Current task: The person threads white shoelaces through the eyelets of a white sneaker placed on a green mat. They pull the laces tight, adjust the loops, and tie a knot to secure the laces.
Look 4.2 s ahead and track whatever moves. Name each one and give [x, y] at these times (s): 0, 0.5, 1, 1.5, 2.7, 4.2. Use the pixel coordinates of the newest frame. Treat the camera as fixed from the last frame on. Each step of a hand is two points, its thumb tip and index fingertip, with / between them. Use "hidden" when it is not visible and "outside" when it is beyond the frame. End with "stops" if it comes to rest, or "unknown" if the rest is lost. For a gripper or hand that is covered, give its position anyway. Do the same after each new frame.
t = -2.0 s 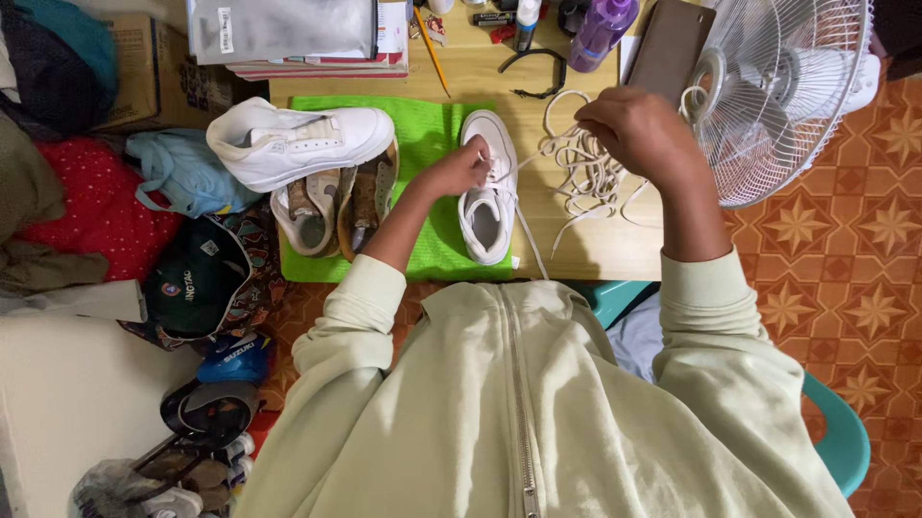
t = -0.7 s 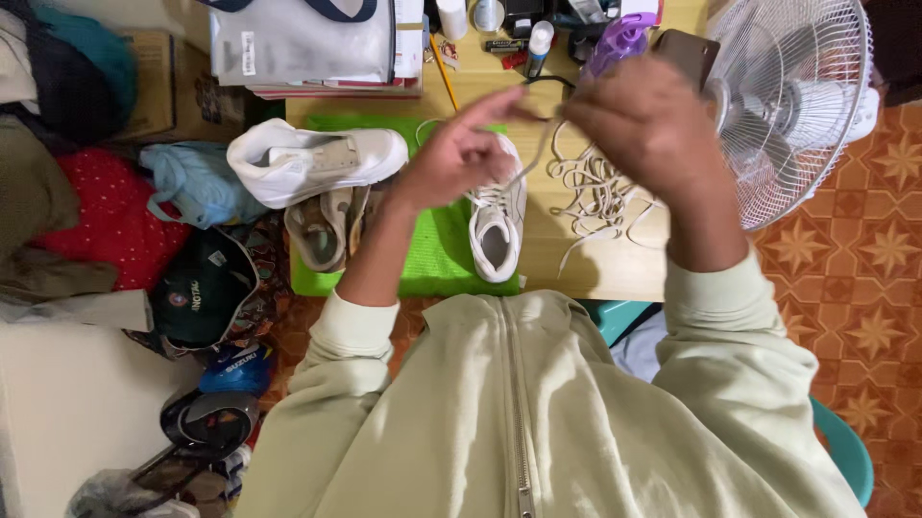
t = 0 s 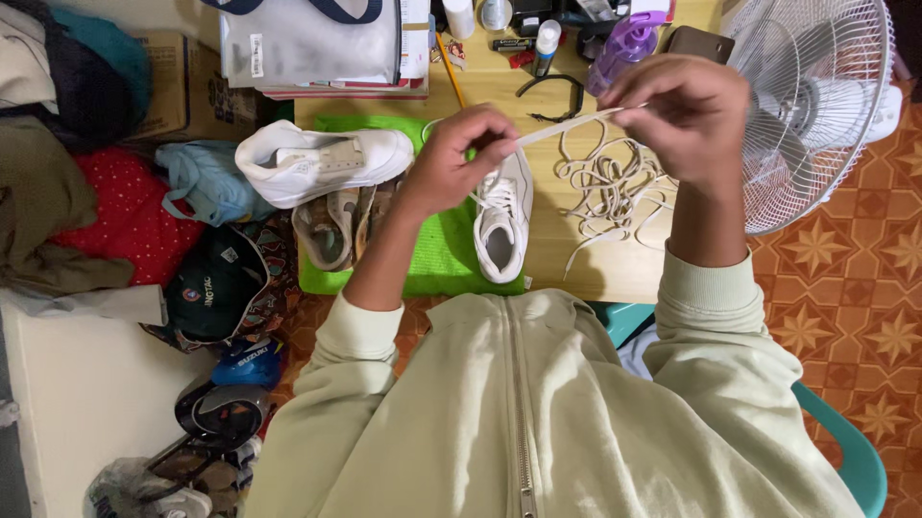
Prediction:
white shoelace: [555, 129] [609, 156] [532, 196] [485, 196] stops
left hand: [514, 147]/[510, 139] [569, 155]/[568, 138] [492, 245]/[482, 217] [480, 237]/[484, 220] [483, 237]/[487, 219] [473, 207]/[474, 200]
right hand: [612, 111]/[629, 106] [713, 100]/[699, 84] [737, 76]/[736, 79] [509, 203]/[509, 199] [510, 216]/[514, 212] [494, 213]/[497, 215]

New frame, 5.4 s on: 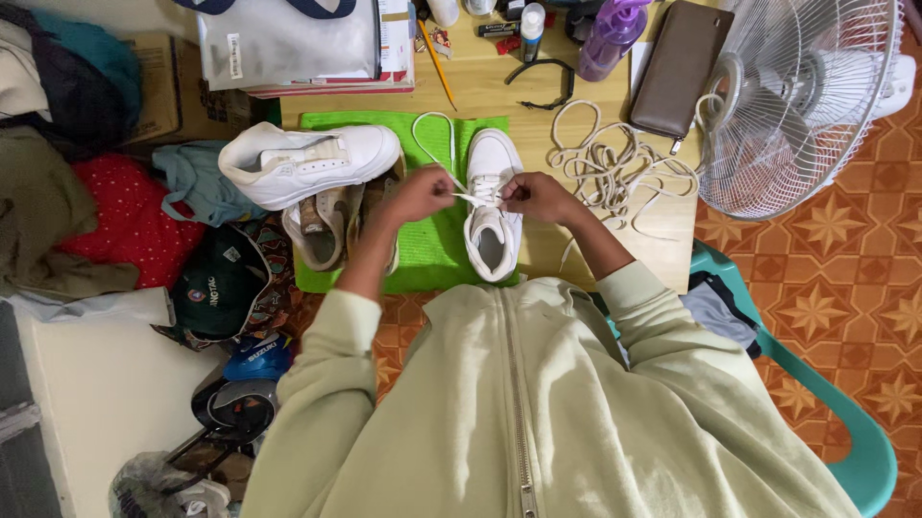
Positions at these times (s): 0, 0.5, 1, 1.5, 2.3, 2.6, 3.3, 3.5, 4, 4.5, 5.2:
white low-top sneaker: [493, 204] [495, 205] [495, 205] [491, 205] [494, 208] [493, 210] [494, 220] [494, 220] [532, 206] [530, 214] [514, 209]
white shoelace: [475, 197] [429, 213] [464, 206] [463, 208] [469, 198] [469, 205] [468, 199] [461, 203] [503, 187] [506, 186] [478, 179]
left hand: [453, 201]/[447, 195] [237, 238]/[239, 238] [461, 210]/[454, 198] [455, 216]/[450, 216] [466, 201]/[464, 194] [458, 210]/[457, 207] [464, 202]/[460, 192] [461, 213]/[459, 196] [514, 202]/[510, 209] [514, 210]/[508, 208] [443, 182]/[442, 176]
right hand: [504, 207]/[506, 200] [517, 174]/[512, 160] [508, 216]/[519, 211] [510, 224]/[519, 222] [506, 248]/[504, 231] [504, 250]/[504, 233] [480, 206]/[481, 200] [482, 198]/[482, 193] [544, 205]/[559, 204] [544, 221]/[549, 223] [542, 202]/[542, 201]

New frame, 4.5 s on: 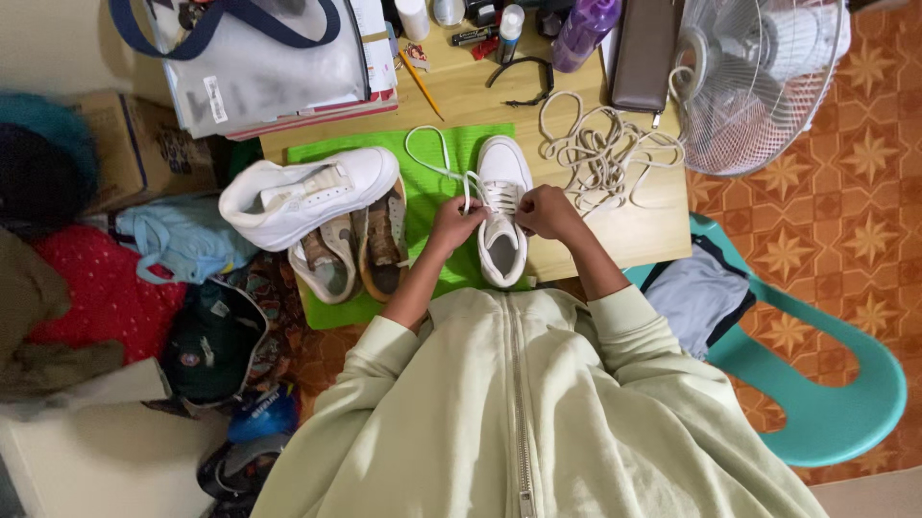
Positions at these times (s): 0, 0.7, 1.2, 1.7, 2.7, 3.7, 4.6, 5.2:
white low-top sneaker: [503, 210] [486, 208] [487, 209] [483, 210] [482, 207] [497, 209] [492, 202] [495, 216]
white shoelace: [475, 186] [444, 184] [423, 181] [440, 187] [455, 190] [475, 194] [533, 166] [483, 200]
left hand: [487, 208]/[480, 207] [410, 193]/[408, 186] [369, 165]/[368, 158] [483, 221]/[468, 202] [495, 248]/[477, 211] [476, 223]/[483, 211] [474, 226]/[479, 208] [492, 178]/[491, 139]
right hand: [517, 214]/[523, 215] [512, 196]/[513, 195] [499, 205]/[494, 198] [493, 209]/[494, 203] [489, 189]/[488, 176] [512, 178]/[504, 156] [698, 82]/[707, 60] [485, 176]/[472, 167]

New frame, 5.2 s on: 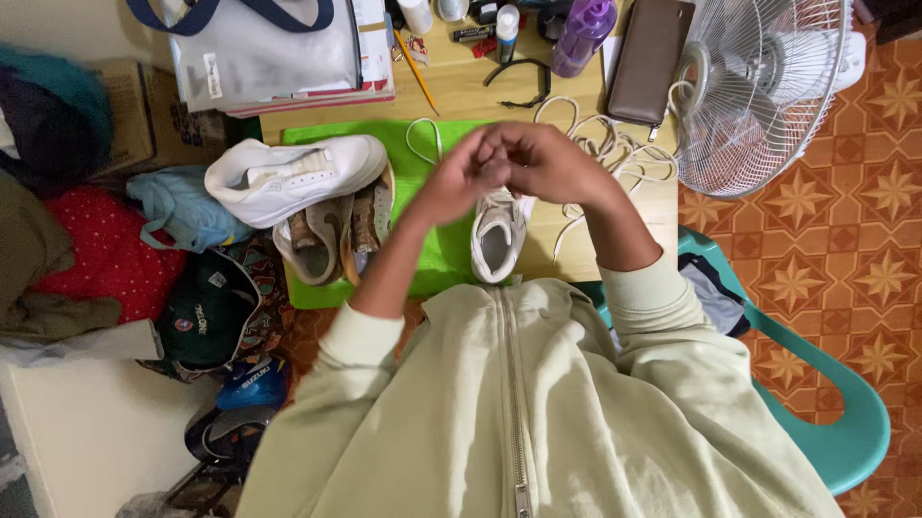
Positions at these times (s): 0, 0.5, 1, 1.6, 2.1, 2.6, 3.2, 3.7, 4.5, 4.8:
white shoelace: [494, 193] [471, 153] [504, 190] [499, 189] [498, 193] [499, 196] [497, 196] [491, 193] stops
left hand: [504, 172]/[507, 134] [433, 147]/[423, 147] [509, 186]/[504, 180] [506, 177]/[504, 178] [488, 199]/[482, 197] [488, 209]/[484, 202] [487, 206]/[489, 204] stops
right hand: [497, 168]/[486, 159] [529, 163]/[526, 166] [511, 182]/[517, 186] [520, 179]/[521, 182] [518, 214]/[519, 207] [518, 215]/[516, 207] [512, 217]/[512, 213] stops

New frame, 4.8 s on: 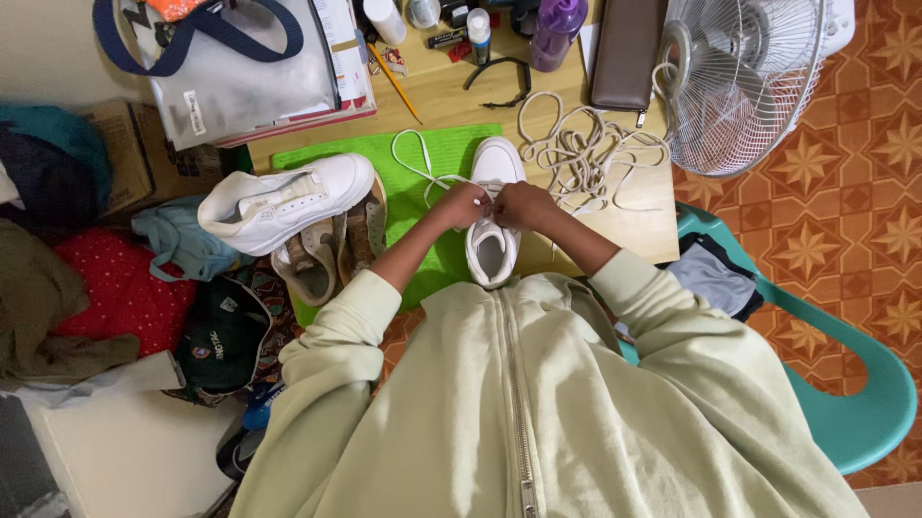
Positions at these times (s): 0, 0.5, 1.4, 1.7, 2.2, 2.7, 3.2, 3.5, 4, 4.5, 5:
white shoelace: [483, 193] [481, 195] [483, 192] [486, 192] [489, 194] [486, 194] [495, 200] [505, 206] [505, 206] [496, 209] [493, 202]
left hand: [484, 211]/[486, 210] [479, 208]/[483, 209] [479, 215]/[478, 213] [482, 214]/[484, 215] [479, 214]/[477, 213] [482, 214]/[485, 216] [484, 216]/[485, 208] [476, 219]/[477, 209] [474, 218]/[476, 187] [470, 218]/[471, 189] [477, 212]/[480, 203]
right hand: [501, 223]/[502, 219] [505, 214]/[508, 206] [498, 224]/[506, 219] [500, 226]/[499, 221] [496, 224]/[495, 216] [503, 222]/[506, 218] [514, 216]/[515, 209] [680, 164]/[678, 167] [540, 214]/[546, 199] [528, 214]/[532, 216] [502, 216]/[506, 203]

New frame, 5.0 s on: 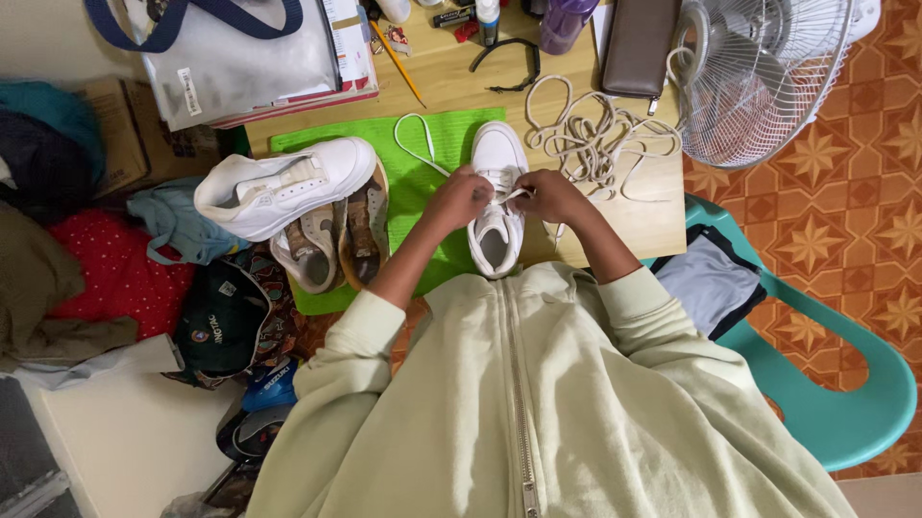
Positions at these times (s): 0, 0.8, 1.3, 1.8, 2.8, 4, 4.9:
right hand: [511, 208]/[516, 194] [507, 216]/[505, 211] [504, 207]/[515, 215] [502, 208]/[502, 205] [509, 209]/[523, 219] [502, 212]/[507, 206] [503, 202]/[509, 208]

